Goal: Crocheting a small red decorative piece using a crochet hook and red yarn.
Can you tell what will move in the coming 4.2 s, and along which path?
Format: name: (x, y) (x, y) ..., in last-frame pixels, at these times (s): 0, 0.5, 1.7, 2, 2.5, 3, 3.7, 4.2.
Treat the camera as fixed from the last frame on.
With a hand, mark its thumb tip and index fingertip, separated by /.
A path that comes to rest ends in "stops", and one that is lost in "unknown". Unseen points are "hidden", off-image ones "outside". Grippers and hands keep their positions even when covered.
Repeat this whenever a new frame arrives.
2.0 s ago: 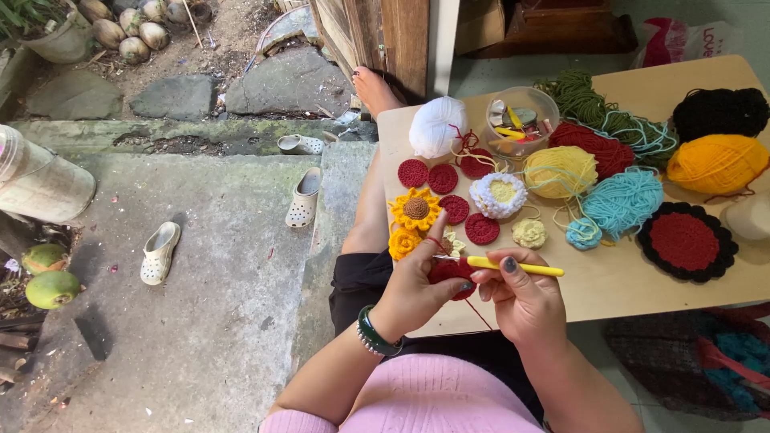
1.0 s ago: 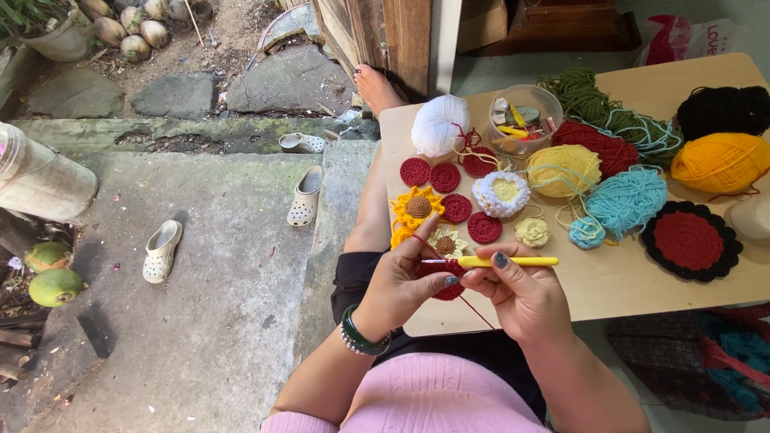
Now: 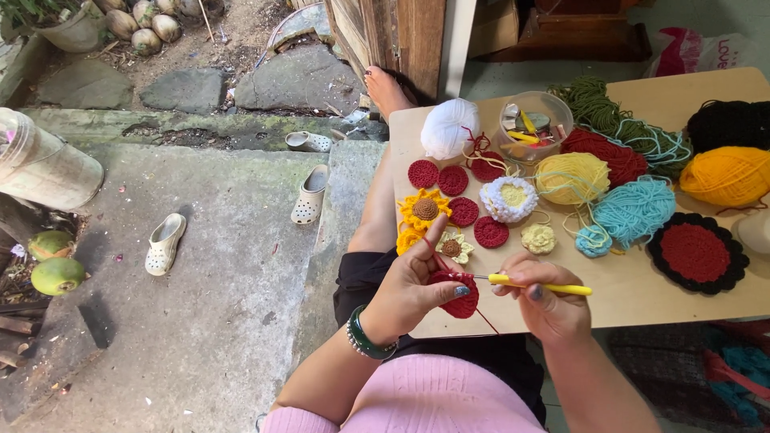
yellow-handled crochet hook: (529, 284) (550, 296) (498, 283) (526, 293) (538, 311) (535, 290) (512, 272) (507, 290)
red crochet circle with loose yarn: (455, 293) (447, 299) (448, 284) (447, 295) (438, 298) (444, 289) (458, 275) (461, 293)
left hand: (464, 293)/(442, 217) (459, 309)/(455, 226) (460, 282)/(435, 212) (455, 303)/(450, 219) (439, 311)/(464, 232) (453, 308)/(474, 240) (442, 272)/(439, 219) (453, 292)/(454, 229)
right hand: (530, 289)/(510, 282) (549, 303)/(529, 300) (508, 288)/(494, 273) (523, 303)/(512, 291) (533, 326)/(522, 312) (545, 291)/(524, 289) (526, 275)/(512, 260) (518, 295)/(504, 279)

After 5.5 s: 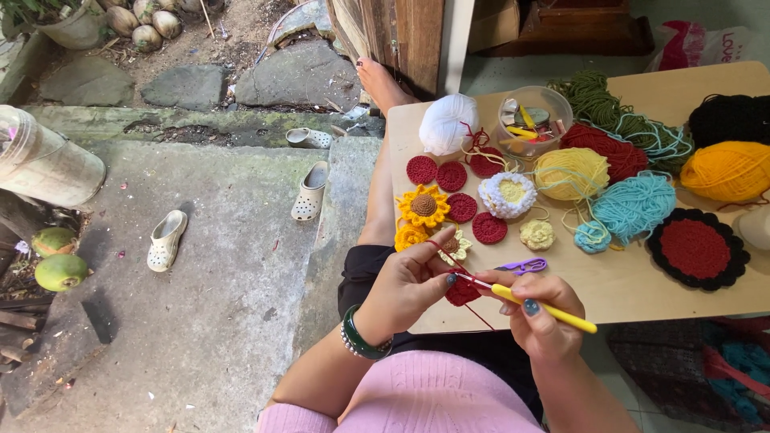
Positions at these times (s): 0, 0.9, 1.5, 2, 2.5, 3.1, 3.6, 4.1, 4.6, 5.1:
yellow-handled crochet hook: (527, 302) (517, 325) (505, 330) (478, 320) (489, 330) (514, 328) (494, 336) (517, 329) (509, 286) (524, 298)
red crochet circle with loose yarn: (461, 289) (463, 288) (457, 284) (464, 296) (450, 286) (451, 292) (449, 291) (445, 290) (454, 300) (444, 318)
left hand: (447, 281)/(455, 232) (452, 286)/(448, 284) (453, 283)/(457, 243) (451, 296)/(448, 232) (434, 290)/(454, 263) (438, 289)/(463, 247) (438, 289)/(460, 255) (453, 299)/(448, 291) (452, 295)/(465, 258) (452, 310)/(473, 256)
right hand: (527, 307)/(522, 296) (510, 324)/(509, 317) (494, 325)/(497, 317) (460, 315)/(459, 313) (472, 329)/(470, 327) (499, 329)/(495, 323) (482, 337)/(477, 328) (505, 330)/(498, 323) (522, 284)/(508, 278) (534, 305)/(518, 297)

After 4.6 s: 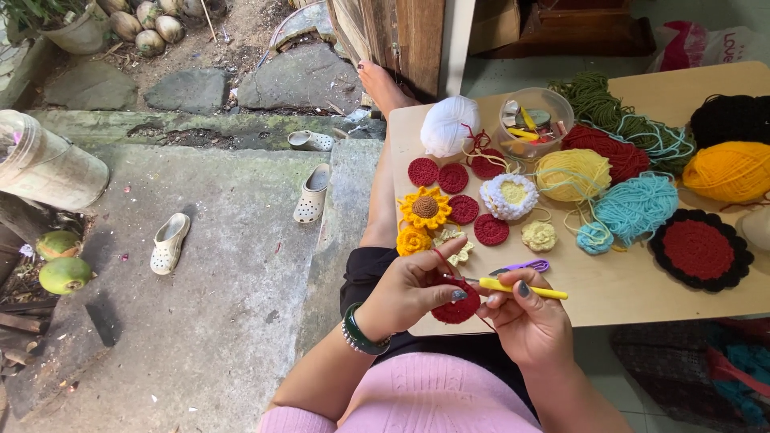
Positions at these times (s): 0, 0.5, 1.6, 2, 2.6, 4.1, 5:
yellow-handled crochet hook: (510, 287) (525, 299) (524, 287) (498, 286) (515, 275) (535, 282) (513, 286)
red crochet circle with loose yarn: (455, 301) (445, 319) (447, 311) (446, 287) (467, 277) (478, 278) (465, 303)
left hand: (453, 296)/(466, 259) (453, 311)/(474, 257) (452, 312)/(465, 243) (459, 285)/(422, 213) (465, 291)/(445, 224) (454, 279)/(450, 254) (470, 302)/(461, 241)
right hand: (523, 285)/(509, 279) (535, 306)/(519, 298) (533, 285)/(516, 288) (509, 285)/(497, 276) (520, 275)/(514, 263) (568, 258)/(531, 252) (542, 262)/(505, 275)

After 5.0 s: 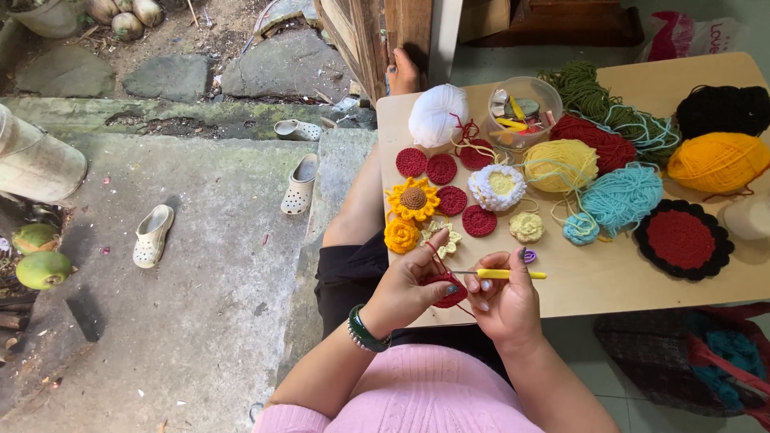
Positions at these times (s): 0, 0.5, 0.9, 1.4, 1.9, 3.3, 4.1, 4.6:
yellow-handled crochet hook: (496, 274) (478, 280) (486, 280) (509, 276) (512, 279) (525, 299) (524, 286) (509, 284)
red crochet circle with loose yarn: (448, 291) (441, 280) (451, 263) (459, 281) (463, 283) (458, 300) (455, 304) (453, 294)
left hand: (453, 290)/(444, 230) (443, 283)/(437, 220) (436, 270)/(435, 224) (421, 261)/(439, 224) (449, 287)/(443, 218) (451, 291)/(453, 226) (455, 297)/(464, 244) (450, 285)/(446, 226)
right hand: (524, 249)/(488, 263) (480, 276)/(468, 270) (483, 275)/(474, 262) (513, 275)/(494, 263) (513, 275)/(496, 264) (520, 296)/(508, 287) (529, 282)/(513, 279) (511, 279)/(495, 277)

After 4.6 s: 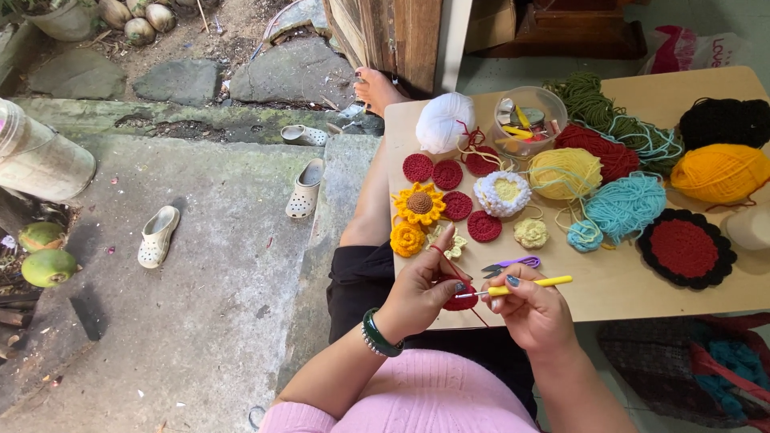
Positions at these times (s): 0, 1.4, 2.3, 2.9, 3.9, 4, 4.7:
yellow-handled crochet hook: (514, 287) (495, 313) (487, 325) (520, 315) (478, 277) (476, 272) (486, 283)
red crochet circle with loose yarn: (458, 296) (459, 296) (451, 292) (454, 288) (459, 315) (457, 315) (451, 298)
left hand: (455, 287)/(453, 229) (462, 292)/(452, 232) (450, 271)/(436, 226) (450, 282)/(432, 242) (464, 298)/(435, 226) (463, 297)/(437, 225) (459, 292)/(427, 226)
right hand: (516, 283)/(501, 281) (476, 303)/(482, 293) (471, 318)/(466, 319) (490, 290)/(496, 282) (471, 273)/(470, 277) (476, 272)/(472, 277) (480, 288)/(464, 269)

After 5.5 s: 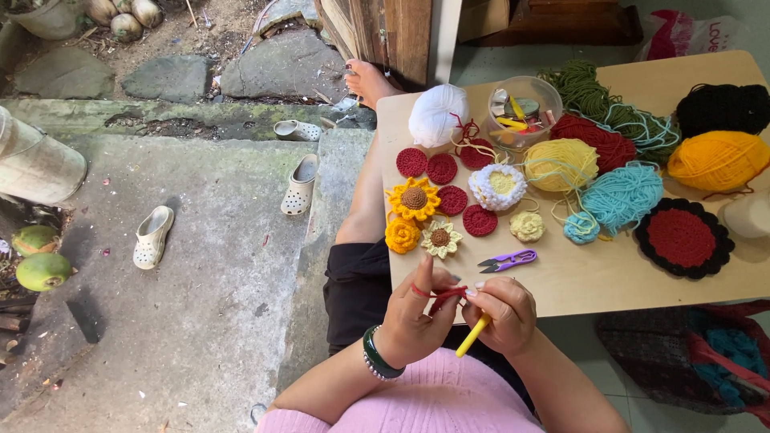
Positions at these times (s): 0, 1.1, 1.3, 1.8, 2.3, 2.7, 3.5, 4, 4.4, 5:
yellow-handled crochet hook: (479, 325) (472, 289) (486, 279) (485, 276) (558, 268) (584, 256) stops
red crochet circle with loose yarn: (446, 298) (440, 301) (440, 299) (440, 297) (412, 287) (392, 276) (407, 286) (401, 287) (401, 294) (406, 284)
purple thread snips: (508, 260) (508, 260) (508, 260) (508, 260) (508, 260) (508, 260) (492, 276) (464, 296) (443, 298) (491, 266)
left hand: (453, 296)/(435, 254) (453, 294)/(426, 225) (446, 287)/(424, 224) (447, 287)/(425, 224) (411, 272)/(430, 229) (389, 246)/(438, 231) (391, 230)/(452, 238) (393, 240)/(421, 278) (394, 244)/(409, 297) (384, 229)/(437, 247)
right hand: (472, 291)/(473, 292) (473, 286)/(461, 280) (481, 282)/(470, 276) (470, 277)/(465, 274) (550, 275)/(549, 266) (548, 259)/(538, 240) (494, 292)/(484, 273) (462, 288)/(453, 284) (457, 271)/(435, 307) (497, 266)/(502, 262)

